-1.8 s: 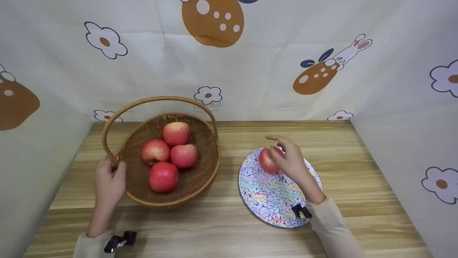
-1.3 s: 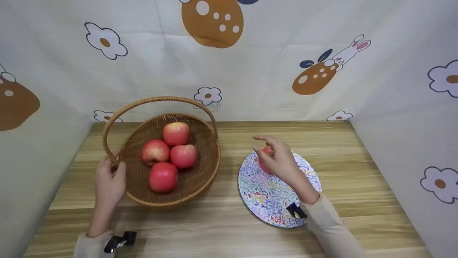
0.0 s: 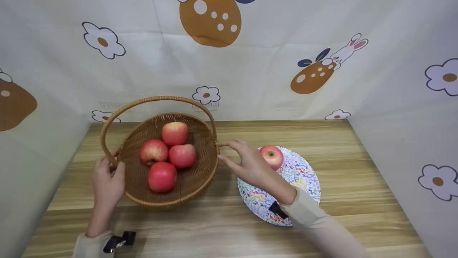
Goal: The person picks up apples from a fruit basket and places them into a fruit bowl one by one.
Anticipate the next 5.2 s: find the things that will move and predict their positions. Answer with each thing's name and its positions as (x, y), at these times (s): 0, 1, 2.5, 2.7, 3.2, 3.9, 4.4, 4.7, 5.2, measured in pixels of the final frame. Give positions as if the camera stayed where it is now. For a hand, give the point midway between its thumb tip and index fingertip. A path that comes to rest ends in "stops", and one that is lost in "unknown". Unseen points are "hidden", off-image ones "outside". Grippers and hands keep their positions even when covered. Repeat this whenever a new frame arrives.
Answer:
right hand: (215, 153) (197, 157) (174, 164) (171, 165) (166, 165) (158, 169) (152, 174) (150, 175) (151, 180)

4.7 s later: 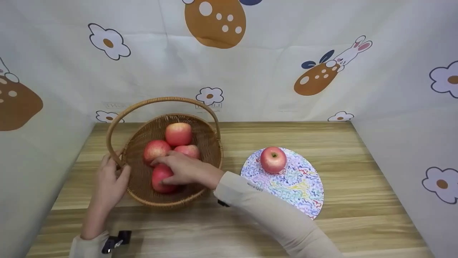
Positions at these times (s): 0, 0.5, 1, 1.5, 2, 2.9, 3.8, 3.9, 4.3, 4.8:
right hand: (154, 176) (154, 180) (154, 182) (155, 183) (153, 188) (151, 186) (154, 185) (155, 184) (159, 183) (161, 181)

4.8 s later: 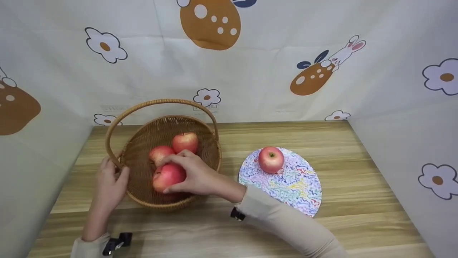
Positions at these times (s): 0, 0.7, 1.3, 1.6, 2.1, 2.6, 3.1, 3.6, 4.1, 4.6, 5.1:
red apple: (169, 178) (174, 176) (180, 175) (183, 175) (186, 175) (191, 176) (197, 175) (202, 174) (208, 173) (213, 174) (221, 174)
right hand: (159, 182) (165, 179) (172, 178) (174, 178) (179, 178) (184, 179) (190, 178) (197, 178) (203, 179) (209, 179) (217, 179)

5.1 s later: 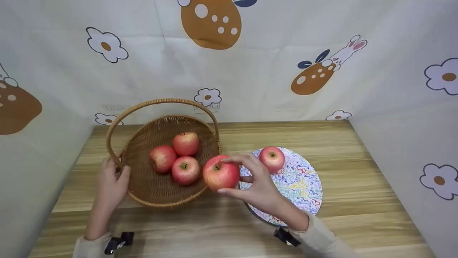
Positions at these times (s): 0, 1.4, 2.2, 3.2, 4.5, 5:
red apple: (221, 173) (247, 167) (263, 163) (277, 161) (294, 159) (297, 159)
right hand: (217, 178) (245, 172) (261, 168) (277, 165) (293, 162) (296, 161)

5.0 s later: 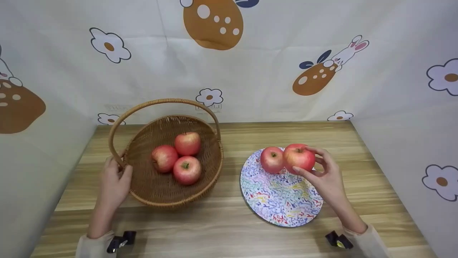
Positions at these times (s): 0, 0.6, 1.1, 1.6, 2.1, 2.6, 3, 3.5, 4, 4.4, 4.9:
red apple: (298, 159) (300, 160) (301, 161) (302, 162) (302, 165) stops
right hand: (298, 161) (300, 160) (301, 162) (302, 164) (301, 167) (300, 168) (302, 171) (303, 169) (300, 168) (300, 167) (302, 165)

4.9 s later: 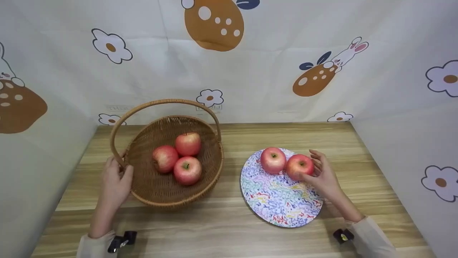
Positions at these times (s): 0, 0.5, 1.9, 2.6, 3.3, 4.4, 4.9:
right hand: (302, 165) (300, 160) (286, 151) (272, 148) (253, 150) (226, 153) (215, 153)

